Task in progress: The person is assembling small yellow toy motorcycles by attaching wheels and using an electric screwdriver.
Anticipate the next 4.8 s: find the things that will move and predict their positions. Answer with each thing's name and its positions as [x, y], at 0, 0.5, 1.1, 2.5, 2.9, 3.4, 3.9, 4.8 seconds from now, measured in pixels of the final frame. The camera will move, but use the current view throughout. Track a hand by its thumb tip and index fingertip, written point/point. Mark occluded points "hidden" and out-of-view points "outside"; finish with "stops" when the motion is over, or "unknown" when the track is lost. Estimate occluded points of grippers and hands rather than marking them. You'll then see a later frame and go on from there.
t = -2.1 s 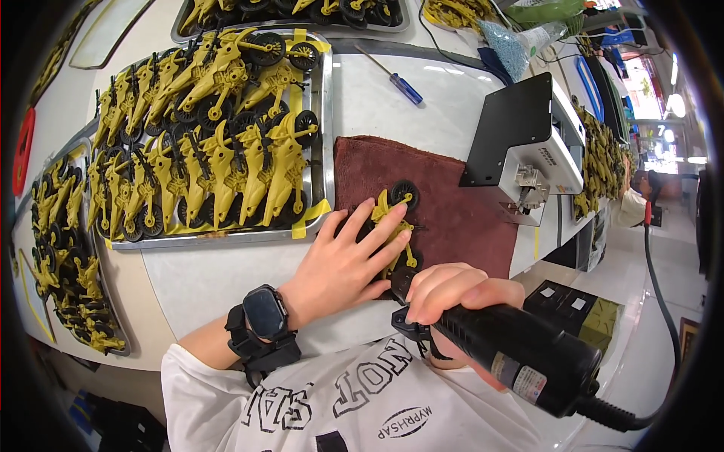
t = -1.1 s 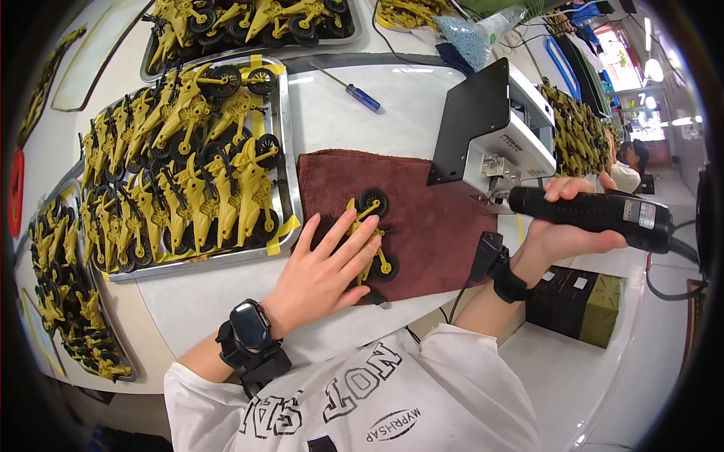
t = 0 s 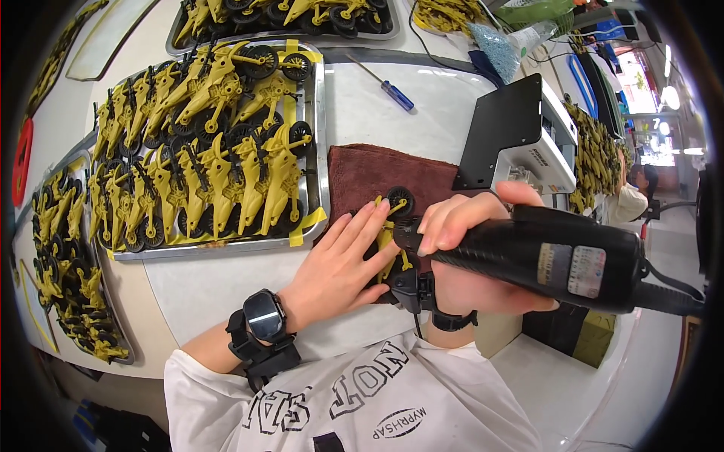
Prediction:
black electric screwdriver: [526, 255] [506, 254] [609, 215] [556, 231] [605, 206] [610, 203] [603, 264] [550, 266]
right hand: [559, 320]/[513, 164] [486, 298]/[413, 180] [643, 250]/[610, 176] [582, 288]/[535, 155] [644, 234]/[608, 168] [645, 233]/[613, 168] [628, 318]/[627, 219] [583, 322]/[552, 211]

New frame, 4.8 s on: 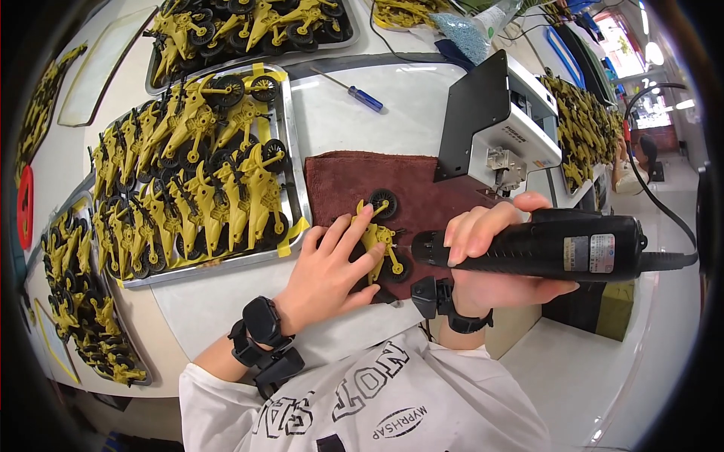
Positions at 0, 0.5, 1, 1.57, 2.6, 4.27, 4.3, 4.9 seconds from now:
black electric screwdriver: [532, 245] [514, 211] [503, 235] [596, 183] [515, 304] [552, 258] [551, 259] [555, 274]
yellow toy motorcycle: [379, 236] [378, 236] [377, 236] [377, 237] hidden [80, 350] stops
right hand: [580, 300]/[524, 186] [558, 259]/[485, 156] [526, 303]/[459, 184] [644, 218]/[605, 144] [530, 370]/[503, 248] [596, 289]/[567, 193] [595, 291]/[568, 195] [598, 300]/[572, 222]

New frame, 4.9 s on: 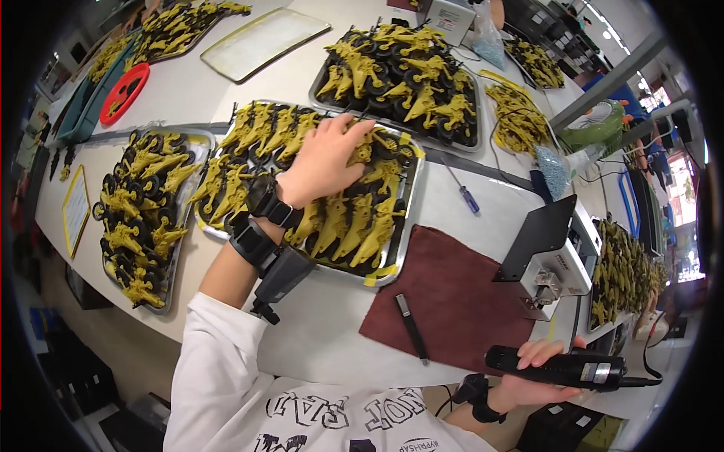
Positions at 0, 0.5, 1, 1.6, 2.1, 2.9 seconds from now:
black electric screwdriver: [557, 367] [555, 358] [559, 358] [613, 298] [532, 378] [523, 368]
yellow toy motorcycle: [353, 147] [445, 279] [436, 299] [436, 303] stops
left hand: [357, 163]/[372, 118] [445, 295]/[458, 236] [409, 331]/[453, 291] [420, 342]/[447, 306] stops
right hand: [583, 392]/[581, 332] [582, 385]/[576, 323] [583, 389]/[582, 321] [636, 318]/[622, 266] [534, 424]/[548, 341] [522, 409]/[520, 332]

